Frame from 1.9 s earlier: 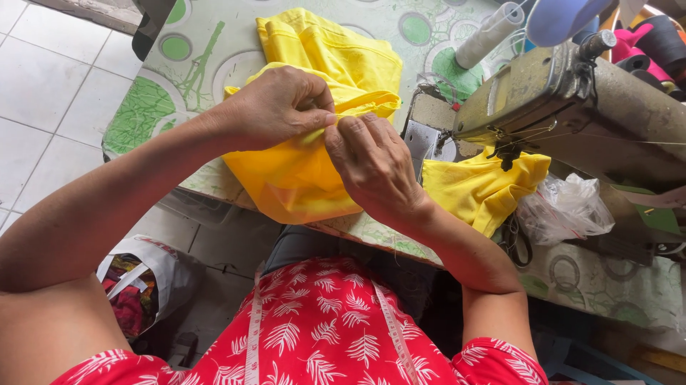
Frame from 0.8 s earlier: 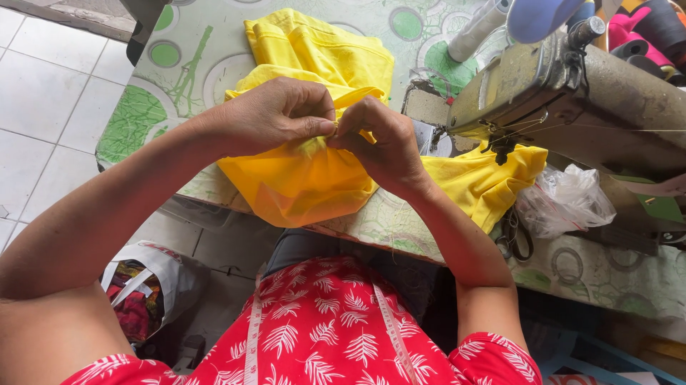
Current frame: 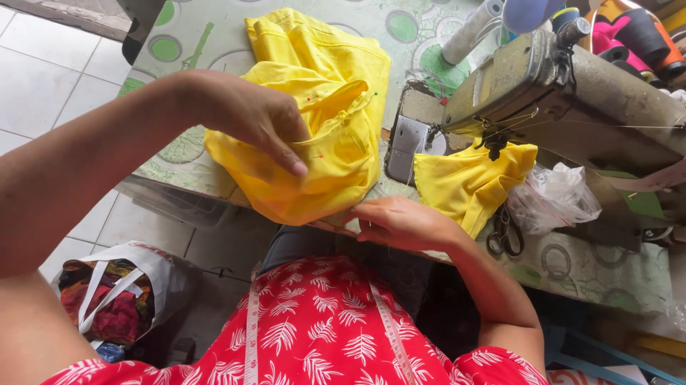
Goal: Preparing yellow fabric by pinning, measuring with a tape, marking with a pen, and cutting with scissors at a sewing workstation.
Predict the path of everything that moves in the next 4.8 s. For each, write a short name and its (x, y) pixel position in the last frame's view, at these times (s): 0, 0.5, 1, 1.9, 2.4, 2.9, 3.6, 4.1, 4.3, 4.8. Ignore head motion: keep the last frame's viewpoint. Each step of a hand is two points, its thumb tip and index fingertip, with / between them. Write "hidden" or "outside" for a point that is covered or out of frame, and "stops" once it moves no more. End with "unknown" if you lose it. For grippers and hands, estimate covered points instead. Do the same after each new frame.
yellow shirt: (316, 118) (303, 103) (300, 107) (293, 110) (289, 113) (316, 120) (314, 157) (314, 159) (320, 155) (322, 150)
left hand: (302, 172)/(305, 180) (318, 45)/(345, 43) (281, 14)/(302, 4) (246, 91)/(263, 101) (271, 58)/(292, 51) (249, 90)/(268, 67) (254, 179)/(257, 163) (258, 181)/(254, 156) (308, 183)/(313, 171) (356, 201)/(354, 201)
right hand: (359, 236)/(358, 226) (377, 135)/(361, 94) (391, 93)/(369, 108) (332, 138)/(325, 133) (315, 127)/(299, 111) (369, 133)/(358, 111) (377, 206)/(372, 182) (369, 222)/(373, 193) (372, 218)/(377, 191) (369, 212)/(376, 187)

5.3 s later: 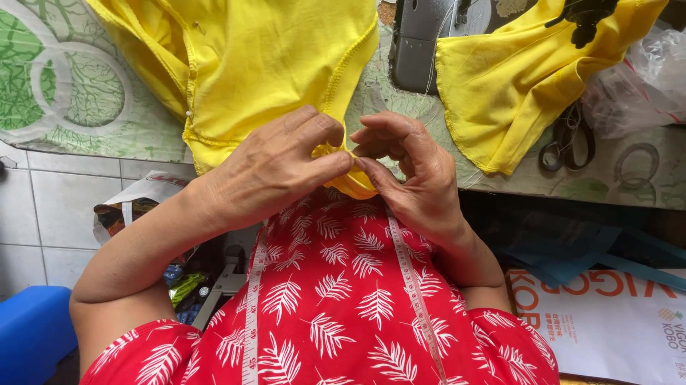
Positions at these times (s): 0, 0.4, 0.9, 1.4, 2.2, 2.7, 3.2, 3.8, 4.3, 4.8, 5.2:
yellow shirt: (268, 70) (261, 71) (257, 68) (253, 70) (246, 66) (245, 64) (249, 64) (248, 62) (244, 59) (255, 77) (259, 75)
left hand: (341, 159)/(342, 157) (319, 165)/(315, 170) (302, 172)/(300, 174) (295, 174)/(290, 177) (297, 159)/(301, 153) (297, 144)/(303, 142) (306, 143)/(306, 142) (312, 134)/(311, 140) (329, 126)/(331, 115) (185, 142)/(165, 139) (206, 136)/(156, 119)
right hand: (358, 160)/(368, 122) (365, 149)/(375, 115) (363, 145)/(357, 127) (357, 145)/(351, 126) (322, 141)/(328, 99) (330, 139)/(332, 108) (335, 142)/(330, 115) (344, 142)/(331, 116) (331, 148)/(333, 105) (350, 139)/(357, 99) (358, 137)/(369, 96)

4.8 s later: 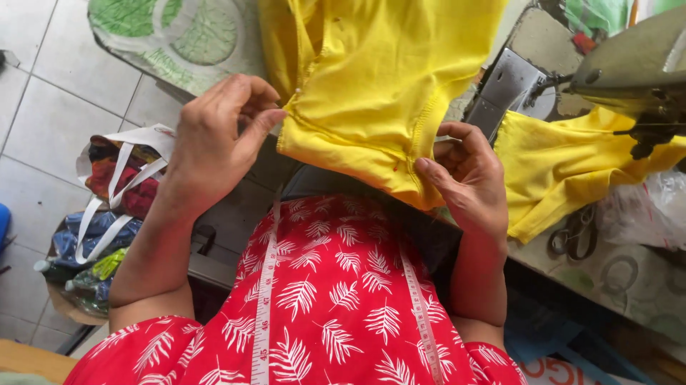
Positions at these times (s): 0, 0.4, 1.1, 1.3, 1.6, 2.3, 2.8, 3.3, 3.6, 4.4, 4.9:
yellow shirt: (370, 80) (379, 80) (390, 76) (389, 71) (393, 67) (390, 78) (388, 82) stops
pink measuring tape: (420, 315) (420, 315) (420, 315) (420, 315) (420, 315) (420, 315) (420, 315) (420, 315) (420, 315) (457, 307) (463, 278)
left hand: (286, 109)/(272, 99) (312, 111)/(283, 79) (325, 94)/(315, 88) (339, 97)/(336, 73) (321, 92)/(344, 87) (340, 116)/(340, 74) (339, 122)/(353, 120) (342, 144)/(348, 104) (322, 143)/(323, 95) (419, 291)/(416, 282) (318, 180)/(308, 169)
right hand: (419, 162)/(437, 132) (429, 163)/(450, 133) (452, 162)/(483, 138) (449, 157)/(485, 124) (453, 163)/(445, 148) (436, 161)/(433, 148) (422, 171)/(414, 154) (406, 179)/(401, 154) (441, 199)/(445, 162) outside outside

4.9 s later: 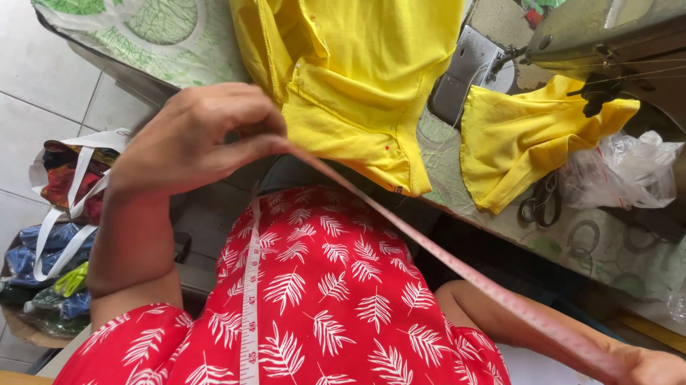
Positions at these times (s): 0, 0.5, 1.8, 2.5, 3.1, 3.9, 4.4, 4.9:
pink measuring tape: (439, 255) (389, 239) (389, 115) (340, 125) (326, 121) (322, 119) (340, 128) (351, 137)
left hand: (286, 157)/(276, 147) (373, 208)/(359, 195) (355, 182)/(345, 129) (329, 157)/(340, 138) (330, 169)/(314, 128) (329, 164)/(311, 113) (328, 159)/(311, 111) (329, 154)/(313, 112)
right hand: (630, 375)/(627, 367) (384, 234)/(389, 187) (410, 122)/(409, 117) (355, 127)/(354, 122) (345, 123)/(347, 120) (338, 122)/(345, 115) (374, 131)/(376, 128) (407, 151)/(406, 148)

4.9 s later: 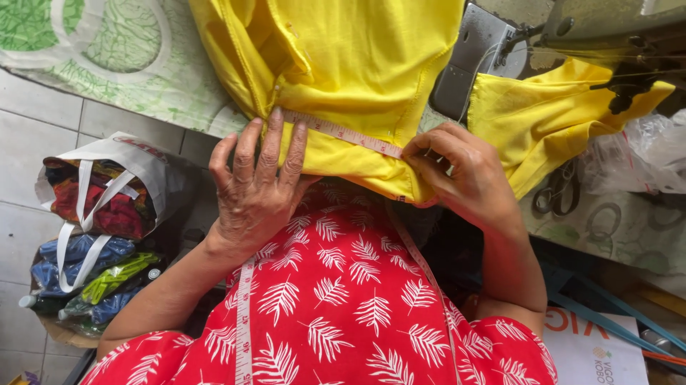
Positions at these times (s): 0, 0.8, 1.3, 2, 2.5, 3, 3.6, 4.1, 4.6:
small yellow fabric piece: (538, 123) (538, 123) (508, 115) (540, 135) (522, 114) stops
clear plastic bag: (635, 155) (635, 155) (635, 155) (635, 155) (635, 155) (615, 146) (628, 161) (626, 184) (614, 168)
pink measuring tape: (348, 135) (358, 139) (372, 141) (368, 140) (368, 142) (369, 140) (357, 139) (361, 140) (354, 145)
left hand: (324, 170)/(301, 126) (338, 170)/(313, 128) (355, 180)/(321, 127) (354, 178)/(320, 128) (358, 181)/(322, 128) (358, 178)/(319, 125) (345, 180)/(311, 123) (353, 179)/(319, 126) (345, 183)/(305, 134)
right hand: (409, 157)/(408, 153) (600, 157)/(610, 150) (507, 146)/(508, 128) (561, 161)/(585, 142) (613, 165)/(673, 134) (580, 180)/(585, 165) (548, 191)/(577, 170) (638, 203)/(649, 200) (618, 177)/(648, 180)

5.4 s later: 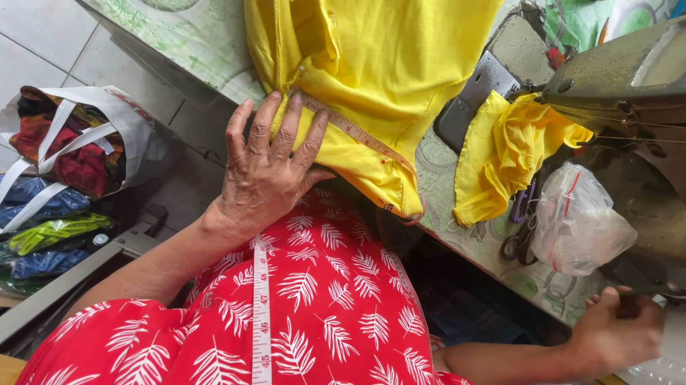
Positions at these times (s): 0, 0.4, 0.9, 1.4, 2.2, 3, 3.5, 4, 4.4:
pink measuring tape: (359, 134) (358, 134) (324, 108) (354, 130) (360, 131) (359, 131) (359, 130) (362, 132) (314, 104)
green marking pen: (643, 293) (587, 247) (367, 83) (390, 86) (443, 77) (424, 86) (436, 81) (431, 79) (372, 98)
left hand: (342, 168)/(323, 113) (347, 174)/(325, 113) (343, 166)/(325, 117) (347, 166)/(329, 113) (351, 172)/(334, 120) stops
right hand: (611, 288)/(620, 289) (537, 225)/(549, 221) (337, 98)/(335, 88) (358, 101)/(359, 86) (401, 87)/(408, 73) (382, 97)/(388, 84) (393, 89)/(401, 76) (388, 89)/(396, 76) (339, 103)/(347, 97)

